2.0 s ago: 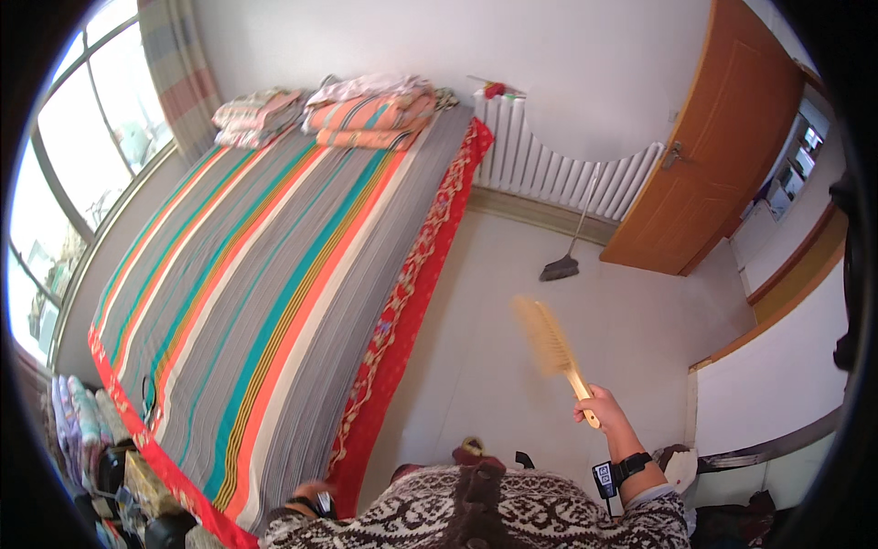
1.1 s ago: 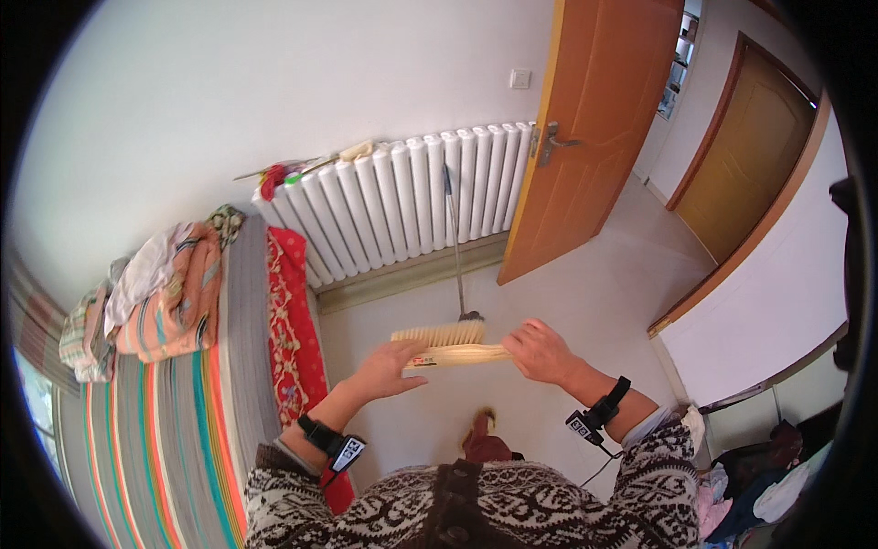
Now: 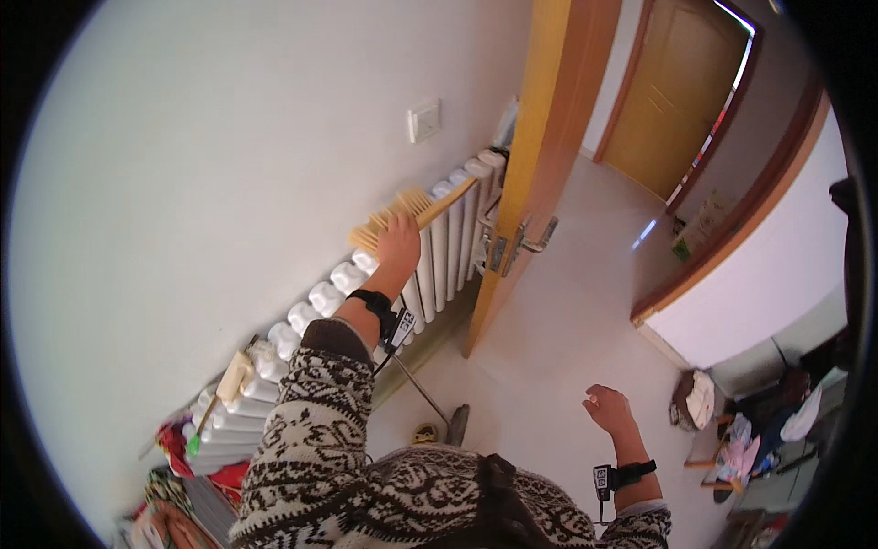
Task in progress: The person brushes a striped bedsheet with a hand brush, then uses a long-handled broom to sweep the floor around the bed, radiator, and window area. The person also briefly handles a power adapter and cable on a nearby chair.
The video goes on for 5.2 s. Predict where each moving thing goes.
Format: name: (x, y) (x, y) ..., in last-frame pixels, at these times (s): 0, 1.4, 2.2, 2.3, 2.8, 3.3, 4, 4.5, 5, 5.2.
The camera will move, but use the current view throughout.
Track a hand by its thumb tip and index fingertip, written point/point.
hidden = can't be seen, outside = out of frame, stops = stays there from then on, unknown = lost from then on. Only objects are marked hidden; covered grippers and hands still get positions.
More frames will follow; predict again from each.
wooden hand brush: (412, 220) (420, 276) (387, 305) (386, 278) (412, 236) (394, 249) (394, 249) hidden hidden hidden
long-handled broom: (421, 391) (421, 391) (421, 391) (421, 391) (421, 391) (421, 391) (426, 393) (535, 431) (630, 493) (658, 517)
left hand: (410, 237)/(407, 224) (398, 294)/(398, 283) (363, 320)/(363, 297) (368, 292)/(367, 275) (388, 246)/(388, 240) (393, 307)/(394, 300) (381, 357)/(381, 353) (483, 394)/(477, 387) (622, 459)/(624, 450) (662, 482)/(665, 476)
right hand: (587, 403)/(591, 395) (576, 481)/(585, 470) (421, 282)/(414, 267) (425, 259)/(421, 242) (548, 404)/(549, 396) (568, 470)/(573, 464) outside outside outside outside

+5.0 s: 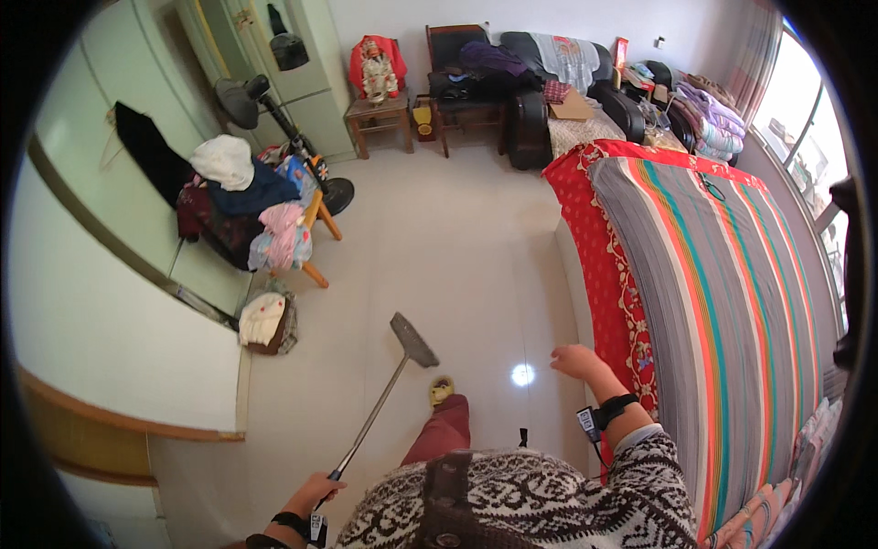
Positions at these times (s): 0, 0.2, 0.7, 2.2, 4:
long-handled broom: (376, 410) (387, 319) (439, 179) (641, 105) (749, 148)
left hand: (344, 483)/(334, 489) (341, 391)/(331, 392) (379, 191)/(374, 184) (615, 89)/(612, 87) (723, 105)/(724, 107)
right hand: (553, 363)/(555, 356) (584, 296)/(587, 291) (588, 194)/(591, 196) (651, 98)/(650, 103) (748, 146)/(747, 147)

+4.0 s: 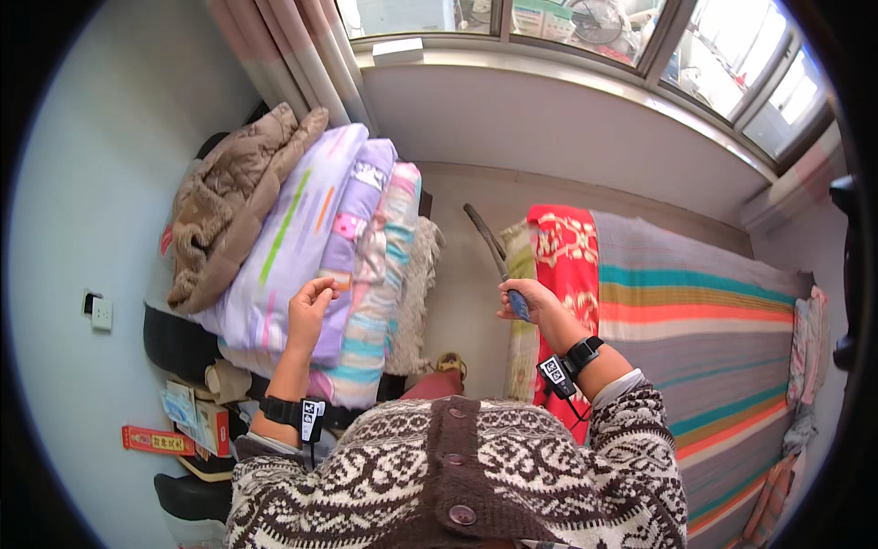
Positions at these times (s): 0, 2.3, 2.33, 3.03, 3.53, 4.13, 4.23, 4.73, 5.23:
long-handled broom: (499, 264) (603, 176) (607, 179) (681, 234) (697, 220) (735, 220) (736, 220) (725, 217) (746, 201)
left hand: (328, 290)/(333, 280) (414, 115)/(409, 120) (432, 106)/(429, 109) (585, 110)/(586, 115) (611, 111)/(615, 112) (661, 120)/(661, 115) (661, 120)/(659, 113) (669, 95)/(653, 85) (677, 96)/(660, 85)
right hand: (501, 284)/(503, 288) (651, 204)/(648, 200) (654, 208)/(650, 204) (702, 260)/(698, 261) (705, 229)/(705, 243) (737, 226)/(738, 236) (738, 226)/(739, 235) (728, 226)/(725, 230) (778, 214)/(768, 227)

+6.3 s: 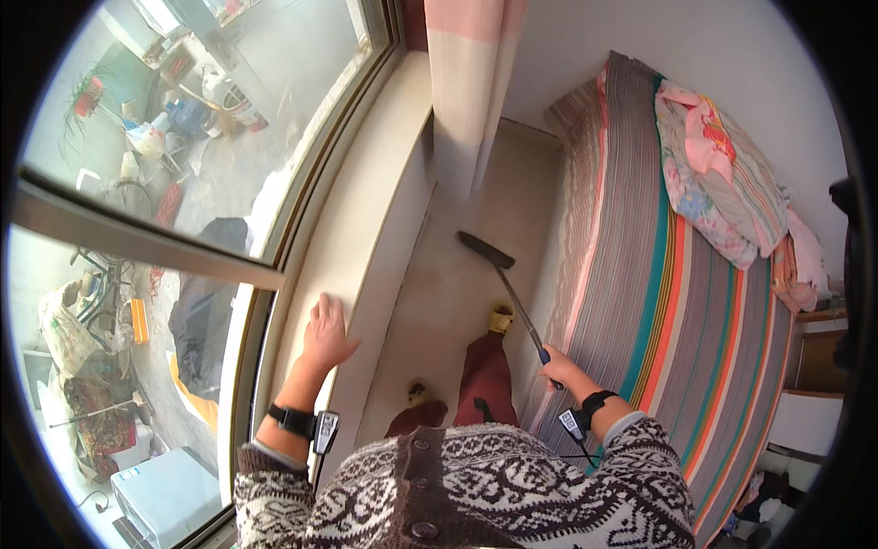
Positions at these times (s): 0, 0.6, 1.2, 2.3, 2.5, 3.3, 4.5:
long-handled broom: (517, 305) (506, 290) (511, 358) (579, 166) (585, 153) (602, 127) (543, 327)
pink and cream curtain: (469, 82) (469, 82) (469, 82) hidden hidden outside (513, 115)
left hand: (355, 341)/(336, 297) (325, 441)/(306, 417) (339, 358)/(298, 321) unknown
right hand: (541, 370)/(544, 344) (528, 350)/(530, 324) (551, 406)/(551, 380) (623, 242)/(618, 236) (633, 224)/(628, 220) (628, 172)/(622, 171) (569, 394)/(568, 367)

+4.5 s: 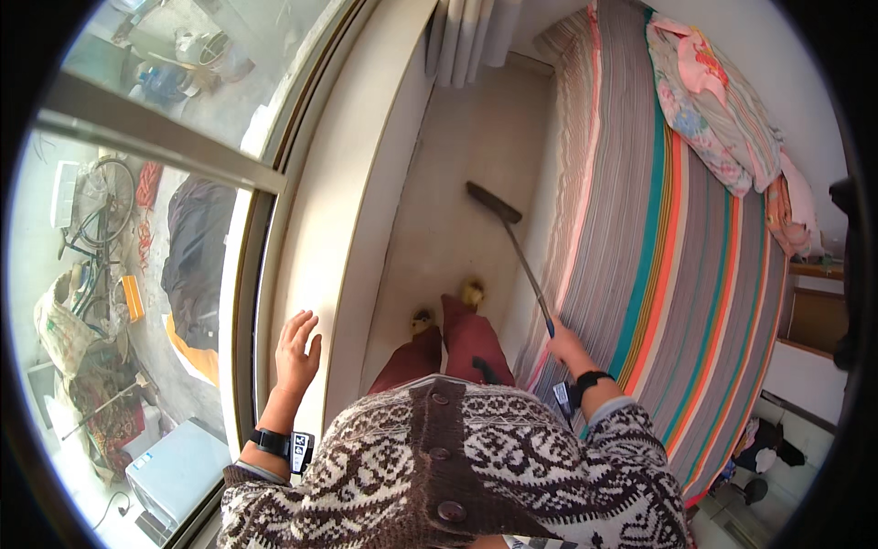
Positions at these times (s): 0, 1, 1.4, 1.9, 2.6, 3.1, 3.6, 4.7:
long-handled broom: (525, 268) (464, 238) (455, 328) (466, 380) (478, 317) (445, 444) (438, 383) (428, 389)
left hand: (316, 333)/(316, 317) (347, 316)/(344, 286) (355, 300)/(351, 271) (321, 382)/(313, 361) (316, 383)/(315, 367) (320, 374)/(319, 361) (326, 401)/(317, 390) (331, 437)/(320, 427)
right hand: (556, 341)/(555, 312) (479, 288)/(481, 270) (488, 401)/(486, 375) (500, 443)/(505, 421) (486, 375)/(492, 354) (458, 503)/(465, 484) (460, 432)/(463, 410) (451, 425)/(460, 403)

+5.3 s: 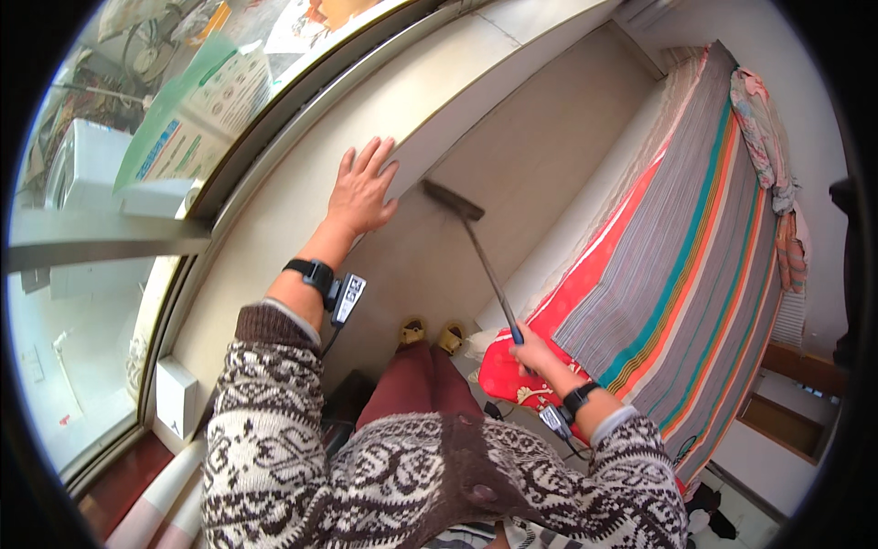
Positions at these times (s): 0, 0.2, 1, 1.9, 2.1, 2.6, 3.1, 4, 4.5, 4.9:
long-handled broom: (487, 269) (467, 317) (449, 295) (416, 296) (347, 292) (347, 299) (439, 264) (455, 297) (463, 349) (501, 376)
left hand: (391, 199)/(395, 164) (393, 194)/(397, 153) (294, 430)/(276, 419) (391, 455)/(378, 444) (411, 473)/(395, 465) (415, 464)/(393, 458) (388, 491)/(374, 484) (384, 494)/(344, 492) (381, 484)/(342, 484) (381, 480)/(342, 480)
right hand: (512, 349)/(518, 320) (521, 385)/(522, 356) (523, 305)/(503, 287) (487, 285)/(467, 277) (400, 272)/(386, 266) (395, 269)/(387, 266) (511, 228)/(492, 221) (429, 310)/(431, 315) (496, 389)/(497, 373) (550, 389)/(541, 375)

